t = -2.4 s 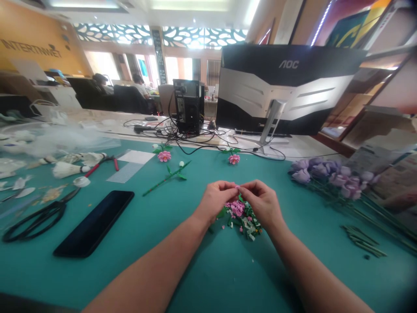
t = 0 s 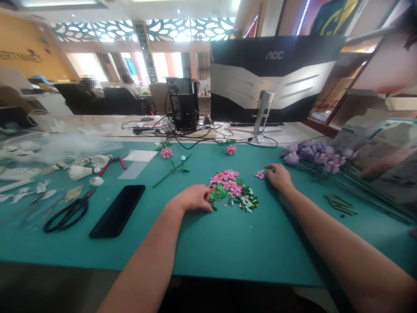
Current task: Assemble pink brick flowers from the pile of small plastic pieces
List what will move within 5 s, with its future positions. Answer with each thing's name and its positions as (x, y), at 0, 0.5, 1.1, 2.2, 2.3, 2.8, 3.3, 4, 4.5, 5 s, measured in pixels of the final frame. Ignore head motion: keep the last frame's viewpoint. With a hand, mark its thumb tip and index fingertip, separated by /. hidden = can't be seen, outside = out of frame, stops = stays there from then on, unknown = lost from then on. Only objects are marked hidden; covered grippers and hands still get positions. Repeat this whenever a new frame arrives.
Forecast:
left hand: (212, 211)/(206, 203) (222, 205)/(212, 205) (212, 219)/(216, 216) (211, 223)/(214, 216) (211, 223)/(215, 217) (220, 200)/(222, 197) (221, 182)/(226, 180) (228, 192)/(229, 187) (219, 177)/(224, 177) (230, 196)/(229, 191)
right hand: (269, 171)/(265, 168) (262, 200)/(257, 198) (262, 214)/(251, 213) (253, 184)/(247, 179) (248, 187)/(244, 179) (241, 198)/(237, 182) (241, 199)/(236, 184) (251, 186)/(246, 180) (242, 172)/(236, 174) (236, 189)/(237, 190)

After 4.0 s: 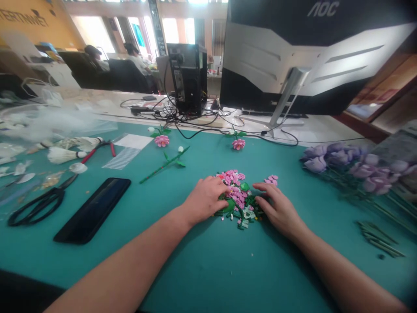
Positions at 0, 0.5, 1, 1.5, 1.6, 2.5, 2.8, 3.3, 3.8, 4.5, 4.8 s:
small pink brick petal piece: hidden hidden hidden hidden hidden (234, 192) (228, 187) (228, 186) (227, 186) (225, 185) (223, 182)
left hand: (229, 203)/(231, 195) (220, 182)/(226, 182) (231, 207)/(230, 201) (227, 202)/(226, 199) (227, 203)/(227, 199) (235, 197)/(234, 197) (227, 188)/(227, 190) (228, 188)/(226, 191) (228, 187)/(226, 190) (226, 185)/(223, 187) (226, 183)/(221, 185)
right hand: (259, 198)/(253, 188) (251, 181)/(241, 181) (239, 200)/(240, 201) (238, 202)/(240, 204) (238, 203)/(240, 204) (237, 195)/(235, 195) (236, 201)/(234, 204) (224, 215)/(226, 220) (223, 215)/(226, 217) (220, 215)/(221, 215) (228, 210)/(227, 212)

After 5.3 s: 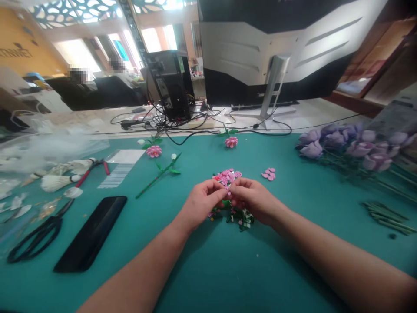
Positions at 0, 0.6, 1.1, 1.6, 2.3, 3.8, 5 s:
small pink brick petal piece: (228, 189) (227, 186) (226, 189) (227, 191) (228, 192) (226, 191) (213, 180)
left hand: (228, 191)/(226, 194) (226, 187)/(225, 192) (226, 189)/(225, 195) (226, 191)/(229, 197) (228, 195)/(231, 197) (228, 191)/(224, 199) (214, 179)/(213, 183)
right hand: (229, 189)/(233, 193) (230, 191)/(231, 185) (228, 192)/(230, 188) (227, 194)/(232, 188) (228, 196)/(233, 189) (231, 195)/(227, 195) (233, 206)/(227, 211)

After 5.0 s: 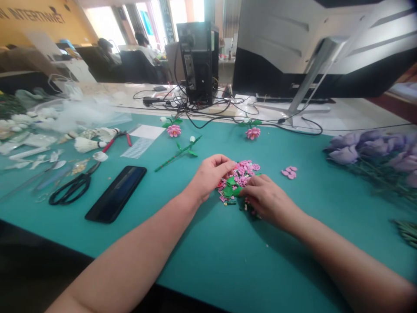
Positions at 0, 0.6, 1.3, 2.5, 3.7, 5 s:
right hand: (248, 195)/(241, 198) (243, 200)/(230, 196) (239, 201)/(239, 200) (243, 202)/(241, 207) (238, 200)/(244, 205) (235, 200)/(238, 204)

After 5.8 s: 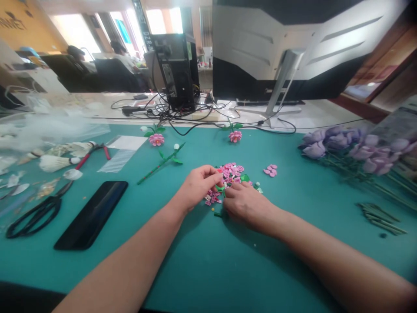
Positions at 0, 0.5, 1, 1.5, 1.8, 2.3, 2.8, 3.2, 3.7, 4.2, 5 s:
small pink brick petal piece: (221, 175) (223, 176) (222, 176) (222, 175) (226, 177) (227, 178) (229, 180) stops
left hand: (223, 175)/(221, 181) (225, 175)/(221, 182) (224, 175)/(221, 180) (225, 176)/(223, 182) (229, 179)/(226, 183) (229, 179)/(227, 176) (230, 180)/(229, 179) (231, 182)/(229, 181) (230, 182)/(229, 182) (229, 184)/(230, 183) (228, 187)/(227, 186)
right hand: (228, 205)/(231, 210) (231, 204)/(233, 206) (234, 202)/(231, 203) (232, 182)/(237, 183) (232, 183)/(231, 180) (231, 182)/(231, 180) (230, 182)/(235, 182) (230, 181)/(236, 181) (229, 181)/(234, 183) (229, 182)/(233, 186) (228, 182)/(232, 189)

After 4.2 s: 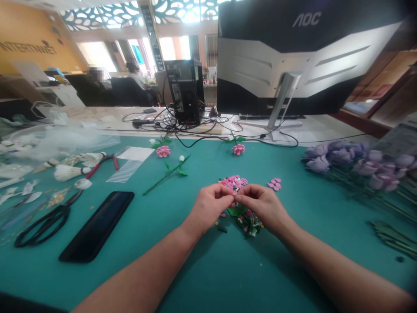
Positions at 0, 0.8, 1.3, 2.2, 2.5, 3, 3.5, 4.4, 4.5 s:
small pink brick petal piece: (233, 195) (233, 196) (231, 192) (215, 179) (215, 179) (217, 180) stops
left hand: (234, 197)/(235, 196) (233, 200)/(232, 199) (230, 195)/(228, 194) (216, 181)/(215, 180) (217, 181)/(216, 180) (217, 182)/(216, 181) (218, 183)/(217, 182) stops
right hand: (234, 196)/(239, 199) (233, 196)/(237, 202) (237, 195)/(233, 190) (237, 204)/(227, 203) (229, 214)/(219, 210) (232, 213)/(221, 211) (228, 216)/(222, 217) (229, 215)/(227, 217) (227, 215)/(226, 217)

